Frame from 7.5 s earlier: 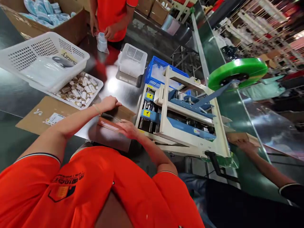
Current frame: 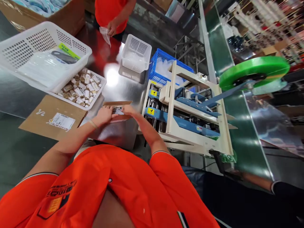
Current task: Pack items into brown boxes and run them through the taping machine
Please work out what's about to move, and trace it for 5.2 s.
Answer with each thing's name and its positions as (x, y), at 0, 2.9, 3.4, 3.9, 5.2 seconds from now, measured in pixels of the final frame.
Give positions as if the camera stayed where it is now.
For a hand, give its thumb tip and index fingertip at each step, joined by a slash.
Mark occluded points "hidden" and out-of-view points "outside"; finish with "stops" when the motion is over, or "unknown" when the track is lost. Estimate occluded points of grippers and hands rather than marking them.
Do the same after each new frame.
brown cardboard box: (117, 111) hidden hidden hidden (259, 135)
brown cardboard box: (55, 118) (118, 116) (122, 123) (127, 120) (139, 119)
left hand: (118, 115)/(113, 112) (81, 123)/(71, 119) (116, 112)/(112, 114) unknown

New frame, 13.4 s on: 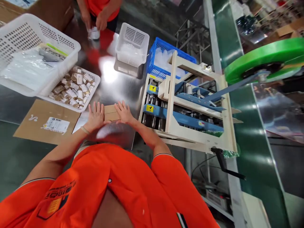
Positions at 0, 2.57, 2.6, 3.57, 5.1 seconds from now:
brown cardboard box: (111, 113) hidden hidden (248, 127) (248, 127)
brown cardboard box: (47, 123) (108, 119) (109, 119) (115, 121) (105, 116)
left hand: (112, 119)/(104, 105) (99, 105)/(97, 110) (101, 104)/(99, 109) (107, 124)/(103, 125) (93, 128)/(94, 109)
right hand: (115, 125)/(114, 105) (124, 123)/(119, 122) (123, 126)/(119, 126) unknown

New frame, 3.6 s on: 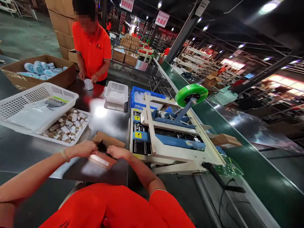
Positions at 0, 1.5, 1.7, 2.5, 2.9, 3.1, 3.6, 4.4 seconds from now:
brown cardboard box: (105, 151) (96, 147) (94, 147) (97, 144) (95, 147) (95, 147) (93, 143) (92, 147)
small bottle with white cap: hidden hidden hidden (83, 147) (84, 149) (85, 149) (79, 143) (75, 141)
clear bag of round containers: (89, 84) (89, 84) (89, 84) (89, 84) (100, 111) (100, 112) (109, 112) (95, 147)
left hand: (97, 153)/(93, 154) (82, 160)/(85, 139) (82, 160)/(86, 139) (86, 151)/(84, 144) (85, 149)/(84, 148) (85, 149)/(83, 148) (82, 146)/(81, 147) (76, 142)/(77, 141)

